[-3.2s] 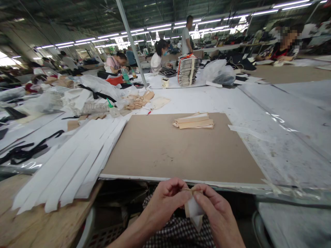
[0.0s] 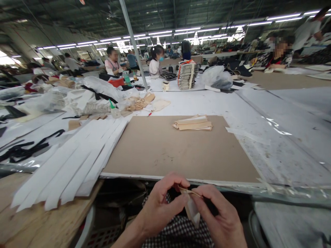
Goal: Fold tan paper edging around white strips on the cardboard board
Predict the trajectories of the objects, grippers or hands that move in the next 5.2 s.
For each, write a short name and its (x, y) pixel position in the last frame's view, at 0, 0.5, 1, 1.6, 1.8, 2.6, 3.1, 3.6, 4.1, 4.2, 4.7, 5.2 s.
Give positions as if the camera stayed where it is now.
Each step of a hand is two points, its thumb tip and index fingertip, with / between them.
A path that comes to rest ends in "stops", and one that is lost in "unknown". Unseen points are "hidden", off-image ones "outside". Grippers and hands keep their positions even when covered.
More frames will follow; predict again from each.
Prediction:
tan-edged white strip: (192, 208) (192, 195) (194, 192) (198, 182) (195, 174) (188, 166) (194, 167) stops
left hand: (188, 197)/(189, 189) (184, 196)/(190, 197) (186, 191)/(191, 194) (189, 198)/(191, 184) (170, 180)/(172, 169) (168, 164)/(171, 156) (163, 164)/(169, 155) (167, 167)/(168, 168) (165, 170)/(170, 166) (165, 170)/(170, 166) (166, 171)/(171, 167) (163, 165)/(169, 162)
right hand: (195, 198)/(191, 197) (203, 205)/(195, 201) (210, 211)/(198, 204) (218, 168)/(220, 168) unknown

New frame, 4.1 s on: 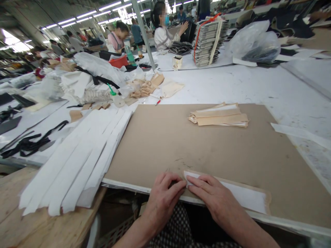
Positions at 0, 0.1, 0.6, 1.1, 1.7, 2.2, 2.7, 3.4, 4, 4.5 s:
left hand: (182, 190)/(188, 184) (182, 189)/(189, 183) (182, 190)/(190, 184) (180, 183)/(187, 180) (187, 176)/(185, 175) (186, 175)/(185, 176) (183, 172)/(194, 159) (184, 173)/(185, 175) (184, 174)/(187, 173) (183, 175)/(187, 172)

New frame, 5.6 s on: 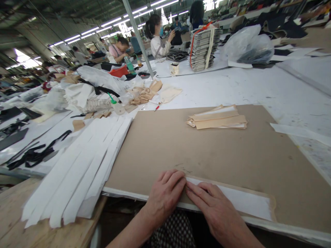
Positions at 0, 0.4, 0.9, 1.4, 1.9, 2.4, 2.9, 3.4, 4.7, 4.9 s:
tan-edged white strip: (230, 196) (231, 198) (235, 198) (213, 187) (237, 210) hidden hidden hidden outside outside
left hand: (184, 190)/(188, 182) (184, 187)/(187, 184) (189, 184)/(190, 170) (189, 180)/(186, 166) (214, 209)/(222, 193) outside unknown
right hand: (201, 203)/(185, 188) (202, 192)/(199, 178) (198, 190)/(200, 183) (212, 195)/(203, 175) (259, 218)/(240, 188) unknown

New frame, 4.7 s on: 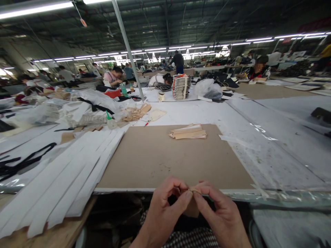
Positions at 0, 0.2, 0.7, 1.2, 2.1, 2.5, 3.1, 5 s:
tan-edged white strip: (192, 205) (190, 202) (192, 202) (190, 199) (190, 189) (200, 222) (203, 226) (207, 202)
left hand: (189, 192)/(188, 195) (188, 192)/(187, 198) (187, 195)/(189, 198) (188, 193)/(187, 198) (192, 196)/(192, 196) (188, 196)/(198, 196) (193, 193)/(191, 189) (188, 194)/(202, 187)
right hand: (194, 194)/(192, 201) (193, 197)/(189, 198) (194, 193)/(192, 197) (194, 195)/(189, 191) (193, 210)/(194, 191) (201, 203)/(196, 199) (201, 202)/(193, 199) (193, 194)/(193, 202)

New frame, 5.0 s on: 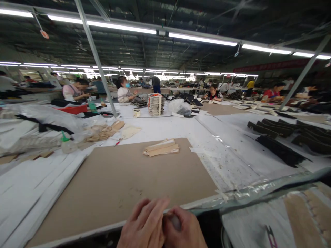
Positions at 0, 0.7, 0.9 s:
tan-edged white strip: (175, 222) (170, 244) (171, 246)
left hand: (155, 218)/(169, 206) (157, 228)/(164, 224) (158, 223)/(165, 221)

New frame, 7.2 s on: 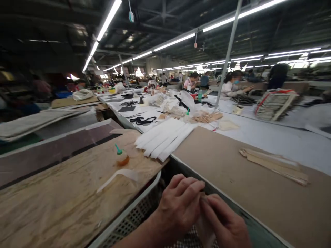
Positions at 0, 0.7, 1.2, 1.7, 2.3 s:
tan-edged white strip: (204, 225) (211, 219) (212, 221) (212, 214) (218, 222)
left hand: (201, 199)/(209, 195) (205, 197)/(213, 196) (204, 192)/(212, 193) (201, 186)/(207, 179) (210, 193)/(216, 195)
right hand: (204, 208)/(200, 212) (209, 203)/(206, 209) (209, 199)/(205, 208) (214, 198)/(208, 204) (214, 200)/(210, 204)

